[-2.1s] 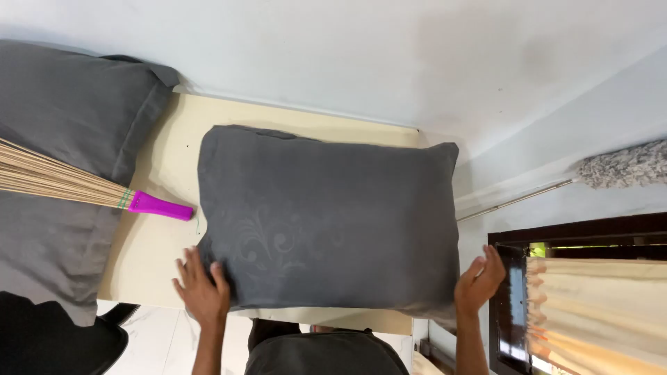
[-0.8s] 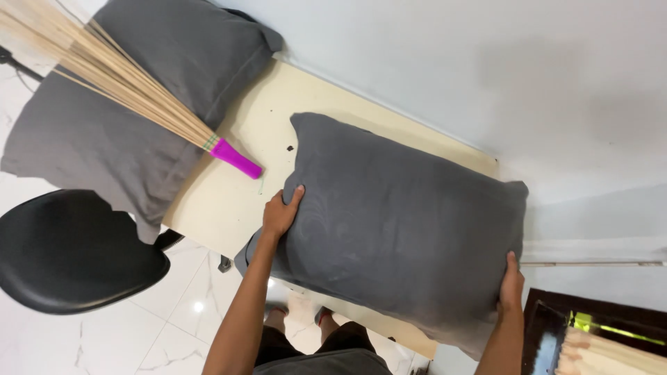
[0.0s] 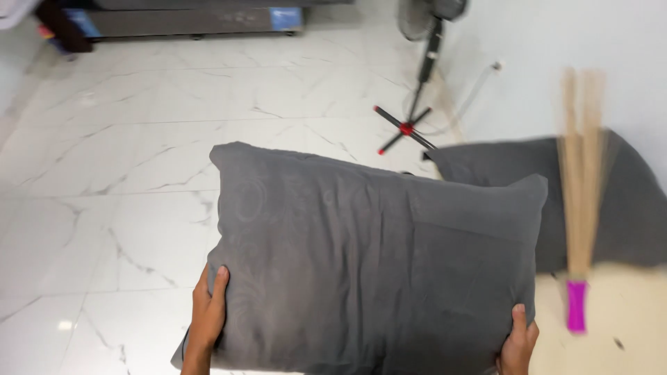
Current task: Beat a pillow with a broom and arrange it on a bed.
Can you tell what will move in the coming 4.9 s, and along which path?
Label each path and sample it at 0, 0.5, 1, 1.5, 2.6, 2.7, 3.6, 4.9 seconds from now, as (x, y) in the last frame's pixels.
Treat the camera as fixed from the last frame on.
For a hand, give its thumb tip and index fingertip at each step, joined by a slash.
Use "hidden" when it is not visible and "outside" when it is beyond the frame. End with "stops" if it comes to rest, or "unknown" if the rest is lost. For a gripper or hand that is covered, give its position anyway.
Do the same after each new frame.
dark gray pillow: (370, 269) (251, 207) (192, 117) (183, 30) outside outside outside outside
left hand: (223, 266)/(223, 259) (122, 302)/(110, 301) (80, 171)/(72, 179) (59, 41)/(57, 54) outside outside outside outside
right hand: (523, 304)/(515, 299) (357, 160)/(357, 157) (287, 62)/(287, 69) (273, 14)/(275, 20) outside outside outside outside

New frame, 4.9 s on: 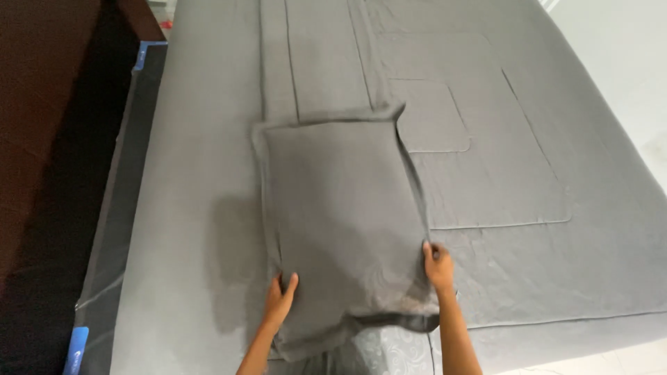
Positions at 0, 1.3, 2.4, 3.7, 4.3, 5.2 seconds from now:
dark gray pillow: (344, 229) (396, 210) hidden hidden hidden hidden
left hand: (295, 276)/(279, 271) (358, 329)/(348, 321) outside unknown
right hand: (426, 243)/(430, 245) outside unknown

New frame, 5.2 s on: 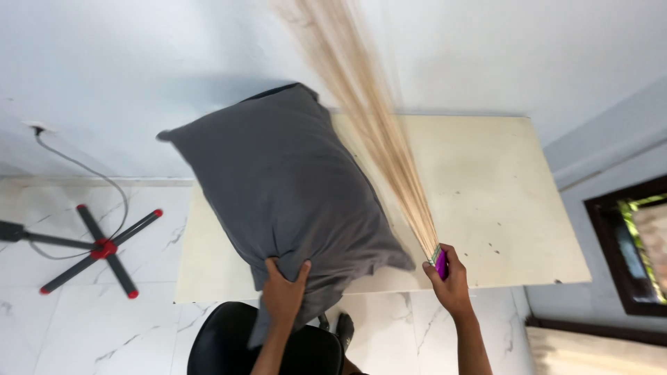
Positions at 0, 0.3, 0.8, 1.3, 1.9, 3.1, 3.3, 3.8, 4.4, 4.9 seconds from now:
dark gray pillow: (287, 193) (293, 206) (277, 192) (313, 162) (301, 173) (296, 183) (297, 182) (320, 174) (312, 184) (317, 188)
stick broom with purple handle: (384, 141) (441, 158) (372, 178) (324, 189) (424, 183) (394, 150) (371, 182) (217, 227) (507, 201) (429, 191)
left hand: (310, 262)/(280, 259) (417, 310)/(413, 288) (216, 240)/(173, 237) (306, 216)/(289, 205) (253, 250)/(232, 241) (246, 255)/(225, 249) (251, 254)/(241, 252) (274, 250)/(277, 242) (275, 264)/(264, 257) (286, 277)/(272, 265)
right hand: (423, 266)/(431, 251) (443, 270)/(440, 266) (415, 283)/(417, 279) (361, 290)/(373, 276) (426, 258)/(432, 262) (408, 269)/(409, 263) (405, 272)/(414, 272) (346, 319)/(358, 298) (459, 285)/(464, 292) (442, 258)/(445, 262)

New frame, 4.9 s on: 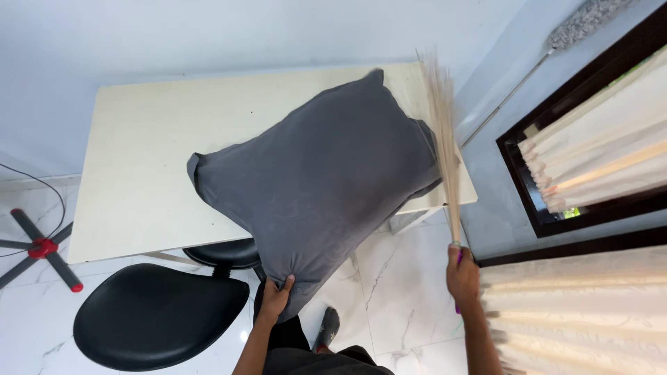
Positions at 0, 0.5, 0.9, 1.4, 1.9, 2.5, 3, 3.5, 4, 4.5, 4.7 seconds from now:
dark gray pillow: (323, 182) (337, 182) (336, 182) (362, 174) (382, 171) (342, 153) (306, 157) (316, 157) (284, 160) (266, 162) (257, 160)
stick broom with purple handle: (448, 177) (451, 163) (426, 148) (578, 196) (266, 223) (240, 222) (256, 127) (448, 87) (460, 156) (423, 176) (387, 134)
left hand: (294, 273)/(280, 262) (304, 271)/(293, 259) (309, 273)/(298, 266) (322, 239)/(300, 225) (302, 264)/(286, 245) (227, 248)/(227, 240) (285, 205)/(264, 188) (292, 221)/(276, 202) (266, 211)/(249, 191) (238, 213)/(219, 190) (233, 214)/(212, 193)
right hand: (453, 246)/(455, 251) (463, 231)/(466, 238) (474, 235)/(485, 237) (524, 235)/(514, 218) (326, 305)/(336, 299) (313, 306)/(322, 293) (336, 241)/(349, 213) (454, 176)/(476, 176) (453, 224)/(463, 234) (422, 239)/(432, 248) (392, 249)/(401, 239)

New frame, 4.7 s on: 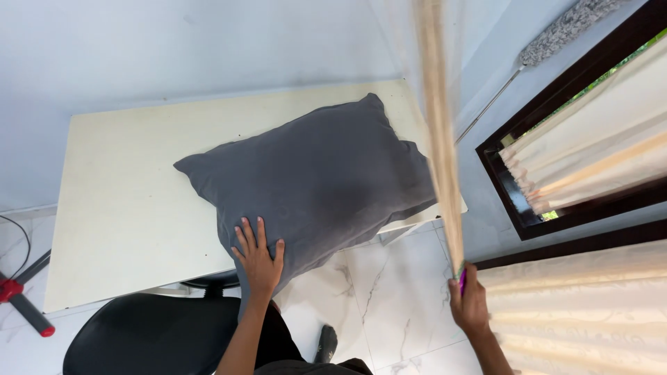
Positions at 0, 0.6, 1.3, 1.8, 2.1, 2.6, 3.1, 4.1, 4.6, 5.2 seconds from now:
dark gray pillow: (311, 185) (283, 172) (274, 187) (263, 201) (185, 197) (295, 215) (292, 186) (328, 191) (328, 191) (325, 185)
stick broom with purple handle: (443, 156) (282, 191) (344, 187) (418, 189) (445, 185) (476, 206) (360, 186) (237, 263) (319, 197) (332, 203)
left hand: (282, 240)/(260, 219) (257, 249)/(237, 233) (214, 252)/(213, 265) (204, 222)/(199, 225) (151, 142)/(118, 119) (341, 134)/(343, 105) (237, 234)/(213, 259) (264, 253)/(260, 243) (247, 247)/(252, 239) (309, 246)/(302, 244)
right hand: (453, 277)/(459, 265) (381, 288)/(389, 268) (392, 270)/(403, 268) (414, 276)/(409, 282) (429, 285)/(420, 286) (443, 298)/(429, 296) (391, 303)/(398, 290) (301, 306)/(312, 303) (337, 276)/(339, 278) (368, 289)/(375, 286)

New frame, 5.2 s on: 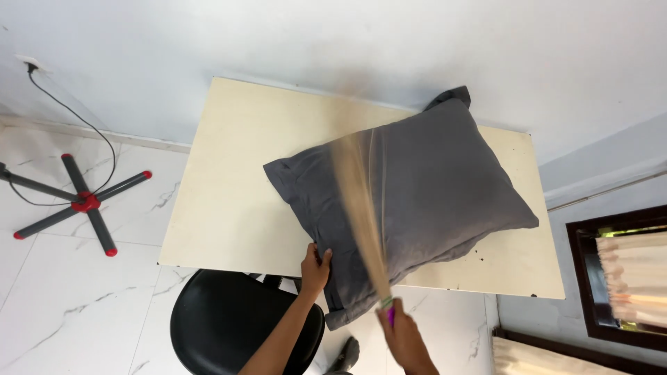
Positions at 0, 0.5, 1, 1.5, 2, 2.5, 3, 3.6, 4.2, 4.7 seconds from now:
dark gray pillow: (401, 198) (395, 192) (387, 184) (323, 183) (307, 189) (304, 189) (300, 175) (302, 157) (289, 158) (289, 152)
stick broom with purple handle: (363, 214) (429, 192) (298, 186) (488, 191) (477, 228) (483, 187) (435, 199) (470, 170) (439, 166) (446, 214)
left hand: (330, 252)/(322, 249) (335, 258)/(329, 259) (275, 231)/(270, 230) (276, 218)/(252, 205) (245, 222)/(254, 202) (247, 234)/(253, 211) (241, 233)/(246, 211) (227, 220)/(230, 199) (232, 207)/(233, 184) (255, 195)/(244, 175)
right hand: (392, 301)/(397, 300) (392, 302)/(395, 299) (372, 338)/(384, 308) (453, 286)/(458, 287) (445, 314)/(448, 319) (438, 290)/(435, 292) (430, 266)/(436, 274) (424, 281)/(424, 280) (411, 265)/(413, 267) (431, 278)/(434, 287)

